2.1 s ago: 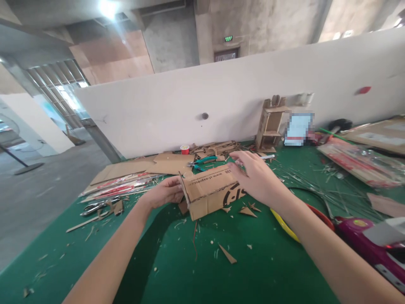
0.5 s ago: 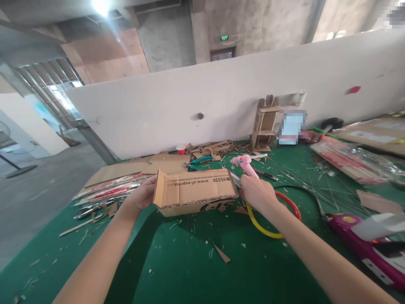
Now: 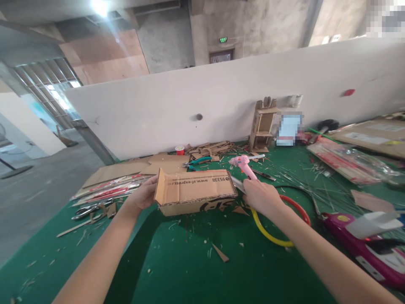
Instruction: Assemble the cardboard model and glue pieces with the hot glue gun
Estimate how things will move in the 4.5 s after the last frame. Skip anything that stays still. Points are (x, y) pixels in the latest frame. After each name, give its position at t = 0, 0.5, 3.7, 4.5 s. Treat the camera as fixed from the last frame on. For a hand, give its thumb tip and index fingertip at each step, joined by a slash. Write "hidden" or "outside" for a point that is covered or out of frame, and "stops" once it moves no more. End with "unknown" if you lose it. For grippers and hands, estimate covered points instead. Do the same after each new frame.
printed cardboard box model: (196, 191) (213, 188) (227, 190) (227, 189)
large scissors with red and yellow handles: (269, 209) (287, 195) (127, 226) (126, 225)
left hand: (166, 187)/(170, 178) (182, 183)/(186, 175) (152, 221)/(153, 213) (195, 180)/(198, 168)
right hand: (248, 195)/(246, 193) (268, 173)/(266, 176) (241, 217)/(247, 224) (261, 187)/(256, 178)

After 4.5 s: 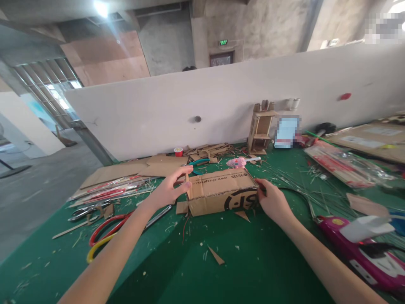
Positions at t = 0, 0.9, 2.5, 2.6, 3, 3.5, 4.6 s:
printed cardboard box model: (223, 192) (220, 193) (222, 207) stops
pink hot glue gun: (238, 162) hidden (209, 180) (210, 182) (210, 183) (207, 186) (208, 189)
left hand: (191, 183)/(195, 171) (185, 192)/(183, 160) (194, 192)/(196, 184) (194, 192)/(196, 188) (194, 193)/(195, 190) stops

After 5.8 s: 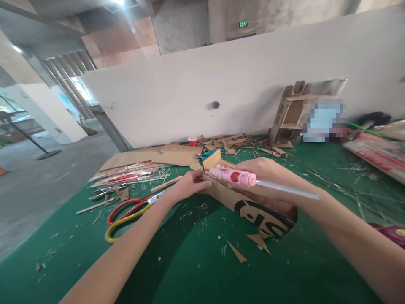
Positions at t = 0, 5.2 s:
left hand: (214, 183)/(212, 181) (196, 178)/(195, 171)

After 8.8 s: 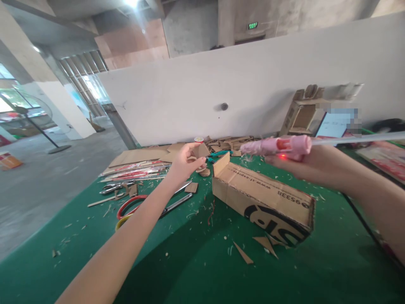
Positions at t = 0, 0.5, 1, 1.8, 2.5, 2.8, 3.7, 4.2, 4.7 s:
small rectangular cardboard piece: (201, 151) (203, 152) (212, 152) (227, 172) (220, 173) stops
left hand: (206, 158)/(201, 146) (203, 158)/(205, 144) (208, 156)/(204, 150) (212, 176)/(218, 164) (212, 180)/(215, 181) (211, 179)/(216, 180) (215, 177)/(213, 182) (219, 177)/(215, 179) (217, 178)/(212, 181)

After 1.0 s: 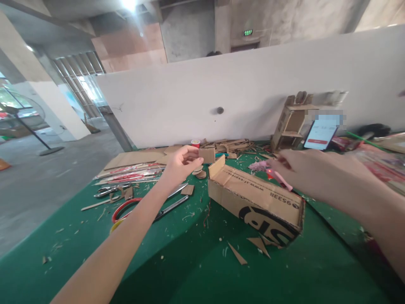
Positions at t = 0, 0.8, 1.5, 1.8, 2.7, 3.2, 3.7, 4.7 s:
small rectangular cardboard piece: (207, 155) (220, 175) (215, 176) (214, 176) (213, 174) (214, 174) (213, 174) (214, 177)
left hand: (204, 159)/(200, 152) (208, 178)/(214, 166) (207, 182)/(210, 183) (207, 182)/(212, 182) (210, 179)/(209, 184) (214, 179)/(211, 181) (212, 180)/(208, 183) (209, 181)/(214, 182)
right hand: (268, 164)/(280, 171) (229, 174)/(229, 178) (223, 177)/(228, 183) (221, 177)/(227, 184) (220, 177)/(224, 183) (220, 177)/(226, 183) stops

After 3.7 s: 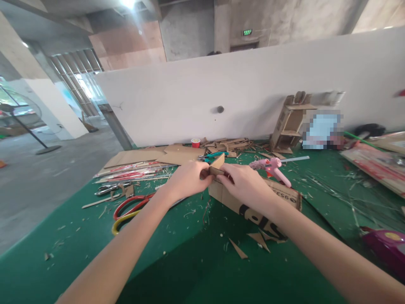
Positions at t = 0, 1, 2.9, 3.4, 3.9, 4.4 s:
printed cardboard box model: (251, 206) (251, 206) (251, 206) (260, 198) (244, 206) (253, 206)
pink hot glue gun: (272, 166) (272, 166) hidden (269, 164) (264, 175) (255, 158)
small rectangular cardboard piece: (216, 171) (217, 173) (221, 173) (221, 170) (221, 170) (225, 165)
left hand: (214, 177)/(209, 181) (210, 178)/(216, 179) (213, 169)/(219, 169) (214, 180)/(217, 157) (207, 171)/(207, 167) (216, 164)/(216, 153)

